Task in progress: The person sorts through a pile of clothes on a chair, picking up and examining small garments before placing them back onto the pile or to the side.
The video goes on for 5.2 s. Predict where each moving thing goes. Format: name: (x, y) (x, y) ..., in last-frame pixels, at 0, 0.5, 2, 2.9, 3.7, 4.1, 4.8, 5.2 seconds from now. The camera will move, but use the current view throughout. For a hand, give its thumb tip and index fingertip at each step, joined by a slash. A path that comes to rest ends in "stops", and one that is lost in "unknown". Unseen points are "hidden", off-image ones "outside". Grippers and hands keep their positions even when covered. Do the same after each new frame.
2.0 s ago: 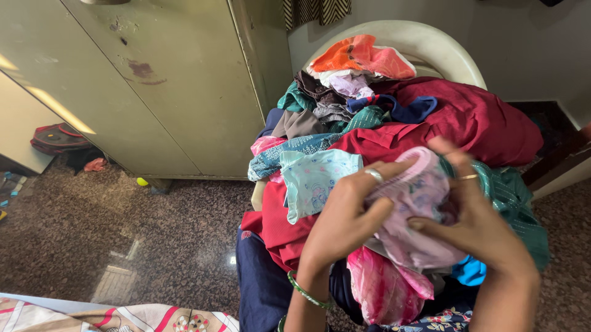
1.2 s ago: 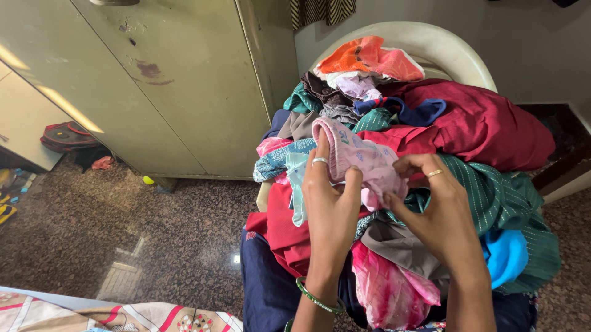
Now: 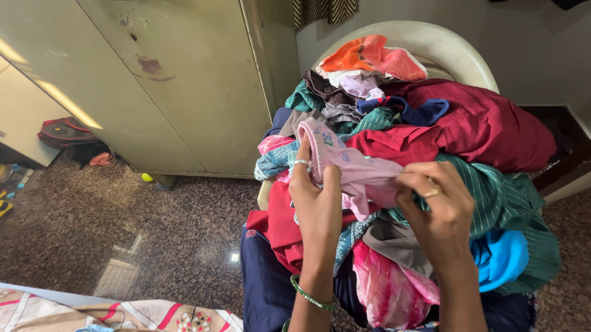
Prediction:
pink printed underwear: (353, 170) (305, 168) (320, 159) (333, 253) (318, 186) (329, 174) (328, 174) (321, 174)
left hand: (330, 169)/(308, 134) (298, 162)/(267, 134) (313, 164)/(275, 139) (354, 243)/(353, 192) (291, 176)/(284, 154) (346, 186)/(339, 158) (341, 184)/(330, 155) (331, 190)/(322, 170)
right hand: (400, 186)/(401, 180) (385, 176)/(390, 162) (348, 203)/(359, 176) (366, 237)/(367, 180) (370, 180)/(375, 181) (370, 178)/(374, 169) (349, 134)/(343, 126) (347, 130)/(343, 128)

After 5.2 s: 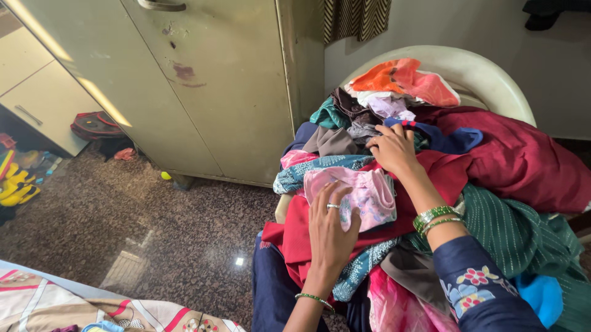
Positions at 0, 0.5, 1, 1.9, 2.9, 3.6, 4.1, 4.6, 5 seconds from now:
pink printed underwear: (351, 196) (349, 202) (352, 205) (365, 217) stops
grey printed shorts: (363, 130) (367, 131) (381, 97) (522, 226) (428, 206) (396, 203) (472, 250) (509, 242) (515, 242)
left hand: (355, 210)/(348, 190) (382, 223)/(366, 189) (372, 209)/(358, 183) (448, 207)/(438, 204) (384, 206)/(396, 203) (361, 198)/(375, 197) (392, 222)/(404, 208) (376, 177)/(405, 181) (415, 187)/(400, 204)
right hand: (373, 150)/(369, 147) (378, 138)/(376, 129) (427, 72)/(416, 65) (579, 217)/(558, 205) (536, 207)/(523, 206) (548, 225)/(554, 211) outside outside outside

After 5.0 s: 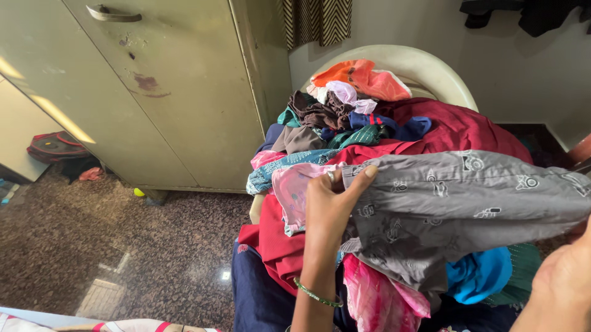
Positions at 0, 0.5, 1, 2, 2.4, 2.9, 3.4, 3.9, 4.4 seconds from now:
grey printed shorts: (448, 210) (442, 214) (452, 229) (445, 228) (447, 235) (483, 231) (486, 232) (488, 234) (476, 229)
left hand: (367, 173)/(357, 192) (411, 204)/(399, 150) (419, 239)/(423, 178) (409, 201)/(404, 168) (435, 237)/(420, 169) (380, 197)/(367, 173) (383, 184)/(360, 163) (385, 182)/(368, 159) (363, 177)/(359, 156)
right hand: outside/(582, 186) (534, 196)/(554, 181) (498, 199)/(503, 197) (540, 194)/(566, 182) (476, 205)/(498, 205) (582, 209)/(581, 202) (586, 211)/(584, 198) (590, 216)/outside outside

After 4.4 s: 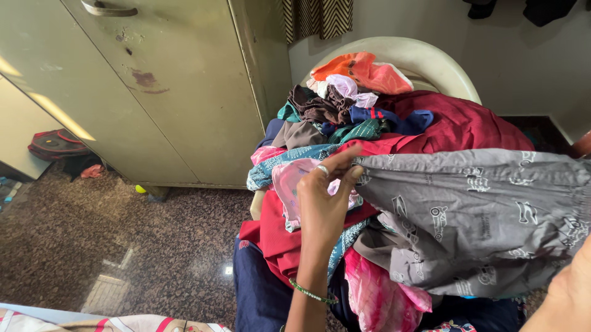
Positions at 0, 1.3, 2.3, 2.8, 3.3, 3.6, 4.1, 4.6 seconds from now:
grey printed shorts: (473, 219) (476, 204) (425, 202) (413, 200) (420, 200) (415, 201) (421, 204) (419, 176)
left hand: (359, 169)/(355, 148) (376, 180)/(362, 160) (397, 211)/(378, 177) (372, 182)/(372, 159) (356, 203)/(384, 188) (360, 211)/(382, 188) (361, 201)/(388, 187) (375, 188)/(363, 192)
right hand: (590, 206)/outside (582, 216)/outside (470, 210)/(509, 188) (482, 198)/(510, 169) (492, 229)/(487, 203) (483, 227)/(475, 201) (480, 227)/(477, 206) (475, 203)/(475, 215)

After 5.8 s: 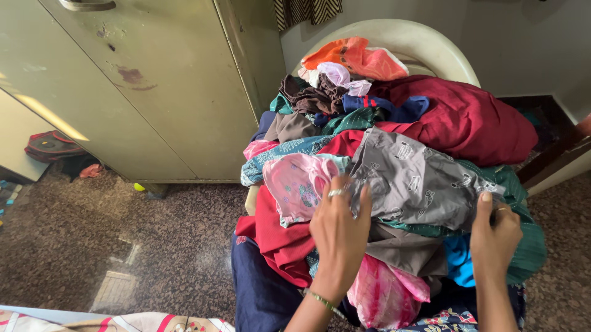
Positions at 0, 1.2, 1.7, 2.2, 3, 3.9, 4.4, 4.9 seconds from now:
grey printed shorts: (417, 183) (399, 187) (407, 193) (462, 146) (411, 164) (405, 167) (386, 157) (397, 168)
left hand: (366, 187)/(347, 180) (400, 184)/(385, 150) (399, 168)/(408, 138) (402, 116)/(414, 100) (395, 147)/(393, 120) (411, 210)/(421, 164) (408, 194)/(403, 171) (375, 183)/(363, 174)
right hand: (484, 194)/(481, 216) (433, 200)/(444, 175) (424, 186)/(437, 152) (501, 174)/(516, 157) (403, 166)/(415, 142) (447, 172)/(465, 163) (479, 139)/(452, 129) (425, 165)/(433, 159)

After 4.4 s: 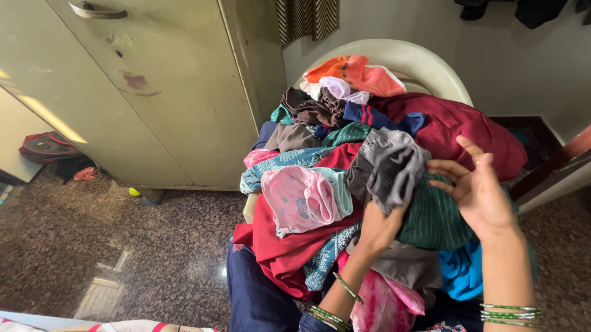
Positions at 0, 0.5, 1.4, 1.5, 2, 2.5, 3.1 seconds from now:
pink printed underwear: (299, 198) (299, 198) (299, 198) (299, 198) (306, 200) (309, 207) (313, 208)
grey printed shorts: (388, 169) (398, 180) (397, 175) (397, 176) (401, 177) stops
left hand: (408, 206)/(404, 183) (377, 194)/(365, 185) (309, 199)/(315, 162) (313, 204)/(317, 162) (305, 193)/(319, 164) (312, 196)/(319, 170) (317, 199)/(313, 172)
right hand: (478, 155)/(453, 145) (426, 179)/(433, 172) (400, 192)/(398, 169) (400, 192)/(399, 170) (401, 194)/(398, 171) (400, 197)/(399, 172) (401, 199)/(401, 172)

